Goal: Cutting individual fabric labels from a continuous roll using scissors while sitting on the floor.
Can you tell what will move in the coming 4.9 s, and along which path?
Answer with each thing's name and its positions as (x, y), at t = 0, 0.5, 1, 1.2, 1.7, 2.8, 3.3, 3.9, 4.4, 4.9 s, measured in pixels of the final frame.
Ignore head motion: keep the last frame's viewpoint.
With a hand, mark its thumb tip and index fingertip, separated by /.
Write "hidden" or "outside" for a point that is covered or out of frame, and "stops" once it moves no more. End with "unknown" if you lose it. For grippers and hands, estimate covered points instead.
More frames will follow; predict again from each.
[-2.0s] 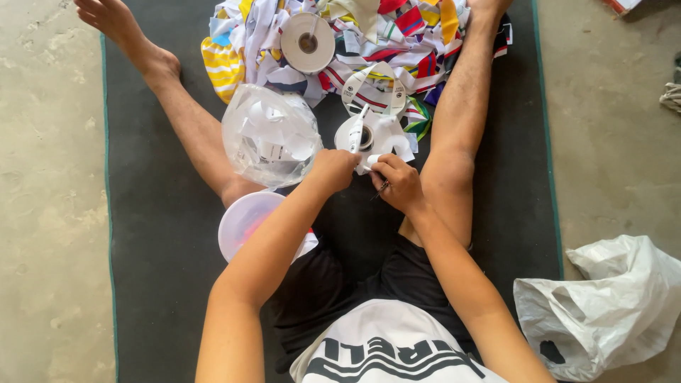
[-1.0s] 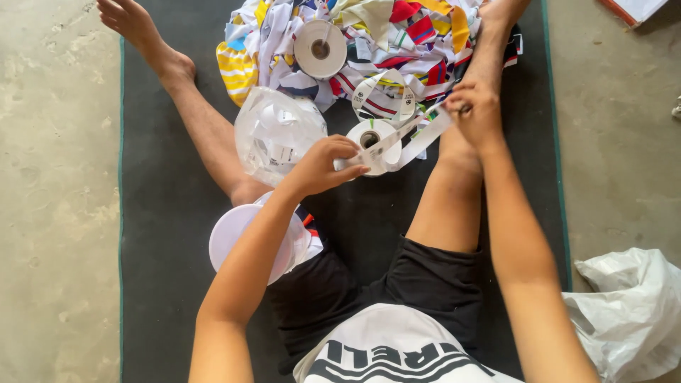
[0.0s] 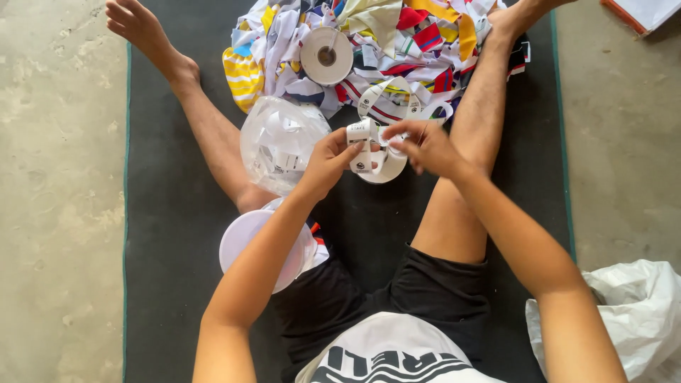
small black thread snips: hidden hidden (408, 177) (410, 177) (413, 175) (408, 154) (421, 157) (410, 146) (408, 148) (405, 147)
white printed label ribbon: (365, 138) (387, 146) (386, 155) (388, 155) (392, 149) (368, 149) (374, 145) (377, 151) (386, 157) (386, 156)
left hand: (365, 142)/(370, 132) (371, 151)/(368, 131) (393, 178)/(401, 150) (382, 171)/(389, 147) (377, 160)/(387, 142) (371, 158)/(372, 129) (375, 157)/(377, 124) (378, 172)/(381, 128) (386, 181)/(391, 132) (385, 180)/(389, 130)
right hand: (390, 143)/(384, 133) (387, 167)/(388, 165) (387, 170)/(386, 170) (387, 169)/(386, 169) (390, 166)/(392, 163) (399, 159)/(406, 156) (412, 156)/(416, 150) (409, 144)/(414, 137) (406, 142)/(408, 136) (405, 139)/(409, 129)

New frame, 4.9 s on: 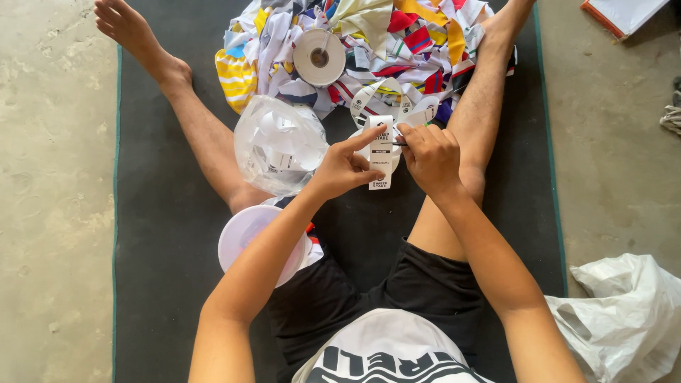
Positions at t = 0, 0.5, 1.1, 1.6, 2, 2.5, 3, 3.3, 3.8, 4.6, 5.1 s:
small black thread snips: (398, 144) (398, 143) (398, 143) (397, 144) (396, 143) (394, 143) (395, 143) (394, 143) (393, 145) (421, 131) (421, 156)
white printed label ribbon: (380, 152) (380, 152) (380, 152) (380, 152) (379, 151) (380, 151) (380, 152) (381, 152) (412, 119) (398, 137) (388, 146)
cut white fabric label: hidden hidden hidden hidden hidden hidden hidden hidden (382, 168) (379, 170) (337, 144)
left hand: (380, 176)/(382, 126) (380, 176)/(382, 126) (379, 175)/(382, 125) (380, 175)/(383, 125) (379, 175)/(382, 124) (380, 176)/(383, 126) (380, 176)/(383, 125) (380, 175)/(383, 126) (381, 177)/(385, 126) (380, 174)/(383, 121) (337, 155)/(334, 103)
right hand: (398, 136)/(402, 126) (399, 135)/(401, 127) (401, 134)/(403, 129) (403, 134)/(403, 131) (403, 134)/(403, 131) (402, 136)/(400, 133) (403, 137)/(400, 132) (402, 137)/(399, 133) (397, 137)/(397, 134) (400, 137)/(399, 126) (406, 157)/(409, 153)

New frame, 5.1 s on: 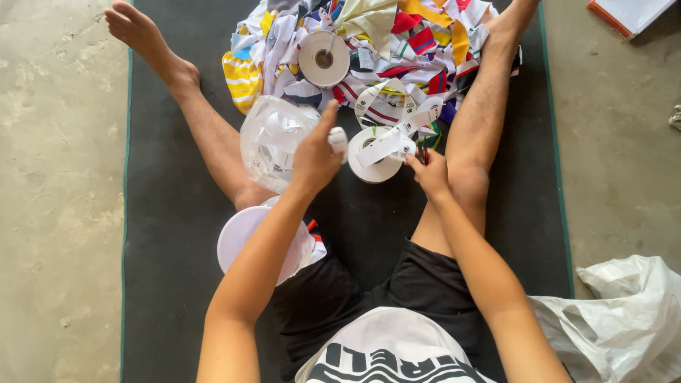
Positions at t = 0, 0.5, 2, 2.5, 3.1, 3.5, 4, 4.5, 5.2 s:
small black thread snips: (422, 154) (411, 161) (410, 138) (401, 140) (401, 145) (408, 130) (400, 133) stops
white printed label ribbon: (389, 145) (387, 146) (384, 136) (379, 131) (371, 130) (376, 134) (380, 139) stops
left hand: (338, 153)/(334, 101) (303, 142)/(288, 95) (390, 151)/(391, 112) (385, 139)/(387, 115) (375, 140)/(371, 103) (380, 153)/(376, 102) (380, 159)/(382, 107) stops
right hand: (408, 156)/(411, 152) (403, 164)/(405, 163) (389, 144)/(388, 143) (383, 147)/(385, 146) (381, 157)/(384, 146) (403, 134)/(408, 124) (391, 131)/(401, 122) stops

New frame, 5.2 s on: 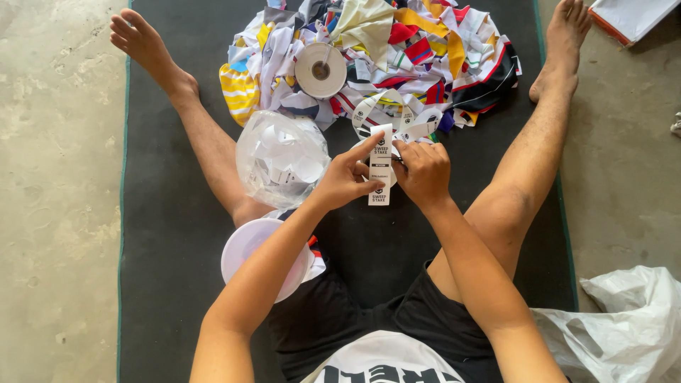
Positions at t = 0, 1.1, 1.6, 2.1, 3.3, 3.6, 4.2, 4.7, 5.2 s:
small black thread snips: (397, 157) (397, 157) (396, 158) (396, 160) (393, 164) (410, 152) (424, 147) (428, 154) (437, 159)
white printed label ribbon: (380, 165) (381, 165) (380, 165) (381, 165) (414, 132) (401, 143) (388, 146) (393, 149) (403, 147)
cut white fabric label: hidden hidden hidden hidden (381, 183) (378, 182) (333, 151) (279, 145) hidden
left hand: (379, 186)/(381, 133) (381, 187)/(381, 134) (379, 188)/(382, 134) (380, 187)/(384, 135) (380, 189)/(385, 137) (378, 188)/(381, 133) (334, 159)/(334, 119) (285, 160)/(273, 123) (314, 154)/(291, 128)
right hand: (389, 153)/(396, 144) (393, 154)/(396, 145) (393, 153)/(396, 147) (392, 156)/(395, 150) (398, 157)/(396, 157) (398, 151)/(404, 147) (405, 150)/(401, 143) (409, 154)/(408, 149) (418, 158)/(416, 151)

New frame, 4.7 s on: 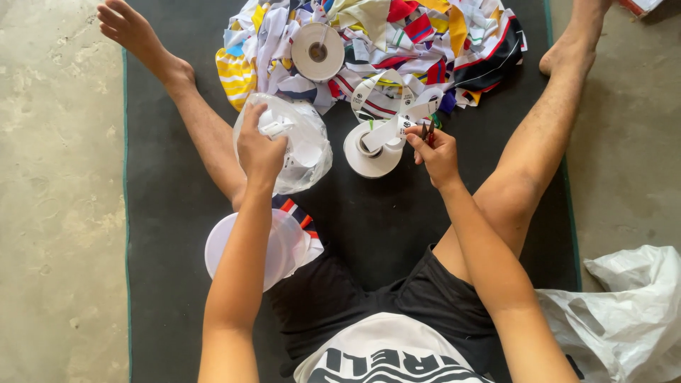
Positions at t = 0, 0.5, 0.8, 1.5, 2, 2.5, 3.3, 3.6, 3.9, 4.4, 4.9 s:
small black thread snips: (428, 134) (437, 138) (426, 116) (405, 131) (394, 189) (406, 171) (390, 182) (394, 182) (412, 163) (393, 150) (402, 146)
white printed label ribbon: (392, 130) (402, 127) (393, 113) (377, 134) (362, 147) (393, 137) (363, 154) (366, 154) (373, 134) stops
left hand: (282, 143)/(268, 105) (311, 137)/(288, 110) (361, 159)/(348, 108) (367, 133)/(381, 113) (332, 112)/(357, 100) (381, 159)/(386, 121) (350, 124)/(372, 109) (360, 134)/(374, 109) (368, 137)/(377, 109) (383, 156)/(387, 124) (369, 134)/(378, 113)
right hand: (409, 135)/(408, 130) (416, 138)/(414, 131) (405, 118)/(399, 112) (387, 140)/(377, 135) (375, 196)/(367, 186) (412, 146)/(404, 147) (369, 184)/(373, 185) (372, 184)/(377, 184) (395, 149)/(395, 146) (378, 149)/(383, 146) (382, 145)/(385, 138)

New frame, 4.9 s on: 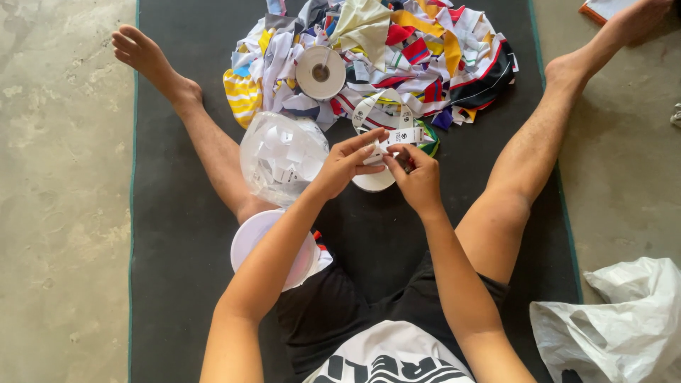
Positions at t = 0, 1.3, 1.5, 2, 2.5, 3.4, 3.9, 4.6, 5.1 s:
small black thread snips: (404, 160) (401, 157) (401, 159) (397, 162) (395, 161) stops
white printed label ribbon: (378, 151) (372, 164) (371, 164) (375, 165) stops
left hand: (373, 147)/(382, 128) (379, 173)/(384, 137) (378, 173)/(383, 133) (382, 178)/(385, 132) stops
right hand: (385, 159)/(388, 151) (406, 163)/(408, 143) (407, 165)/(409, 144) (398, 167)/(403, 147) (393, 165)/(403, 148) (401, 167)/(401, 153) (401, 162)/(402, 155) (399, 163)/(401, 157) (398, 167)/(399, 160)

